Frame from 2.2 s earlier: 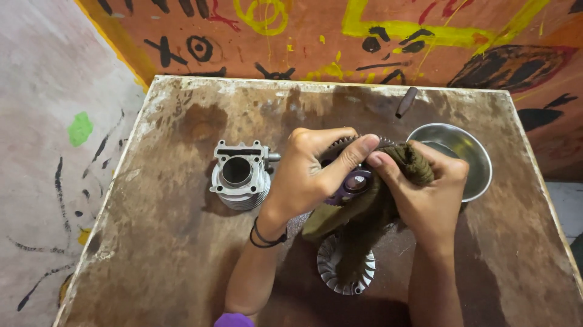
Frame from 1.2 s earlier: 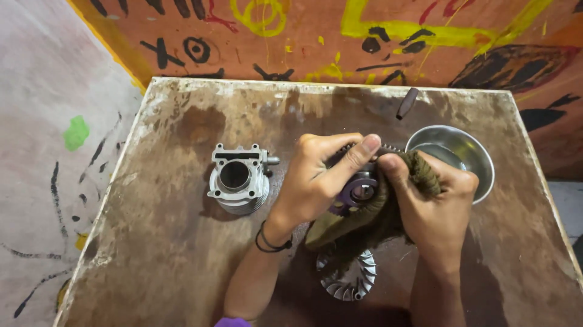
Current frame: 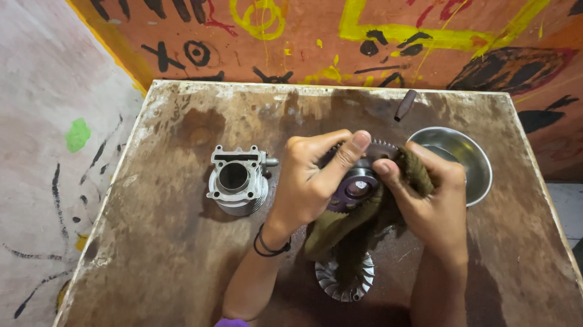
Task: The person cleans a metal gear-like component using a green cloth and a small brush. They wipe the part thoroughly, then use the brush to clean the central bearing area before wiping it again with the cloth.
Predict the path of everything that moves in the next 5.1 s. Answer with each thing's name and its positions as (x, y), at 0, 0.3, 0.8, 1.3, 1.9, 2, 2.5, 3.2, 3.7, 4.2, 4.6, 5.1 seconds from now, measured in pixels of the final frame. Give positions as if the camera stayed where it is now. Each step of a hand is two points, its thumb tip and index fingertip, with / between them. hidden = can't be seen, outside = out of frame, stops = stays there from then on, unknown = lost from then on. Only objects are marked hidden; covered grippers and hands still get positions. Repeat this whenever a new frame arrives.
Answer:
perforated metal gear: (357, 176) (361, 178) (357, 172) (346, 170) (329, 141) (329, 141) (354, 148) (386, 151) (472, 137) (480, 118) (405, 156) (431, 149)
olive green knitted cloth: (369, 213) (372, 211) (370, 202) (371, 207) (363, 181) (366, 182) (384, 173) (395, 193) (441, 184) (402, 147) (351, 157) (396, 122)
left hand: (362, 136)/(351, 163) (368, 137)/(359, 158) (351, 135)/(351, 157) (329, 126)/(342, 147) (265, 119)/(292, 104) (265, 125)/(293, 109) (339, 113)/(363, 100) (376, 137)/(389, 137) (397, 251)/(375, 227) (332, 126)/(338, 94) (329, 140)/(336, 125) (375, 175)/(382, 116)
right hand: (376, 162)/(397, 176) (417, 150)/(411, 183) (390, 174)/(389, 161) (375, 190)/(371, 148) (358, 162)/(361, 158) (343, 174)/(348, 136) (390, 134)/(384, 137) (424, 133)/(414, 139) (546, 151)/(504, 150) (516, 147)/(519, 144) (466, 142)/(441, 161) (495, 145)/(467, 156)

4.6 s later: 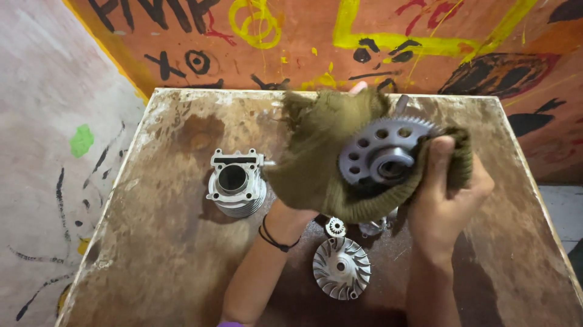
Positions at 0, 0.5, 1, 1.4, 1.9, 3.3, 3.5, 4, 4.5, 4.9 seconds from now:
perforated metal gear: (390, 156) (414, 149) (399, 152) (431, 149) (427, 148) (462, 120) (450, 132) (416, 137) (398, 137) (396, 141)
olive green knitted cloth: (342, 159) (380, 123) (384, 170) (406, 170) (400, 166) (440, 172) (433, 181) (420, 179) (395, 180) (388, 188)
left hand: (321, 144)/(328, 129) (360, 173)/(367, 119) (357, 143)/(351, 163) (394, 161)/(386, 134) (385, 186)/(386, 136) (382, 181)/(409, 136) (371, 164)/(381, 147) (375, 161)/(372, 137) (344, 137)/(345, 147) (337, 136)/(343, 147)
right hand: (444, 141)/(424, 160) (470, 143)/(448, 155) (443, 139)/(426, 160) (490, 155)/(470, 151) (486, 145)/(457, 152) (514, 144)/(517, 132) (480, 129)/(472, 125) (475, 153)/(464, 150) (428, 149)/(428, 147) (422, 156)/(424, 152)

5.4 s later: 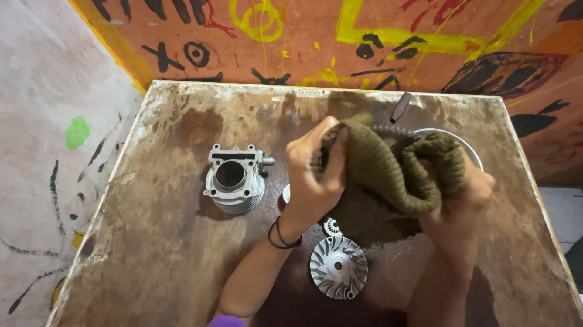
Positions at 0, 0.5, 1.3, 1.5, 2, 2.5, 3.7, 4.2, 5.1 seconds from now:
perforated metal gear: (394, 141) (395, 148) (376, 125) (372, 120) (380, 136) (392, 135) (478, 94) (391, 148) (360, 138)
olive green knitted cloth: (387, 182) (381, 181) (369, 167) (365, 165) (367, 177) (380, 180) (425, 195) (403, 188) (374, 188)
left hand: (346, 133)/(340, 144) (358, 133)/(346, 139) (319, 134)/(314, 124) (315, 137)/(295, 106) (330, 130)/(331, 147) (356, 133)/(358, 145) (376, 203)/(400, 175) (382, 134)/(393, 111) (331, 114)/(338, 149)
right hand: (416, 163)/(417, 152) (400, 169)/(408, 152) (400, 183)/(398, 139) (399, 149)/(399, 133) (397, 168)/(392, 150) (411, 155)/(407, 139) (501, 134)/(508, 118) (465, 139)/(435, 158) (409, 139)/(403, 157)

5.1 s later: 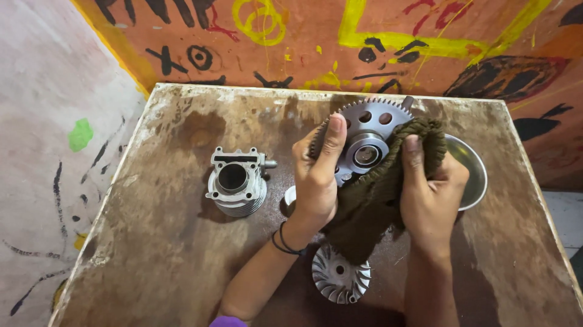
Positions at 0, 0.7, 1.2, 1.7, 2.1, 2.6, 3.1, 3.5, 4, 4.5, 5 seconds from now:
perforated metal gear: (364, 145) (337, 129) (363, 129) (372, 137) (352, 132) (337, 125) (339, 121) (347, 129) (354, 132) (335, 126) (326, 116)
olive green knitted cloth: (378, 195) (403, 181) (358, 202) (357, 213) (363, 190) (355, 190) (354, 184) (357, 187) (360, 191) (353, 189) (357, 193)
left hand: (336, 121)/(343, 156) (304, 119)/(324, 116) (350, 138)/(371, 108) (361, 139)/(376, 120) (332, 131)/(351, 108) (293, 126)/(321, 96) (308, 122)/(333, 98) (309, 127)/(341, 104) (316, 127)/(350, 105) (287, 118)/(320, 92) (269, 107)/(302, 75)
right hand: (413, 147)/(407, 164) (424, 151)/(445, 141) (359, 202)/(365, 150) (370, 186)/(378, 164) (360, 178)/(372, 162) (356, 191)/(361, 161) (360, 190)/(362, 151) (361, 189)/(364, 163) (359, 191)/(365, 164) (356, 184)/(360, 152) (374, 181)/(374, 143)

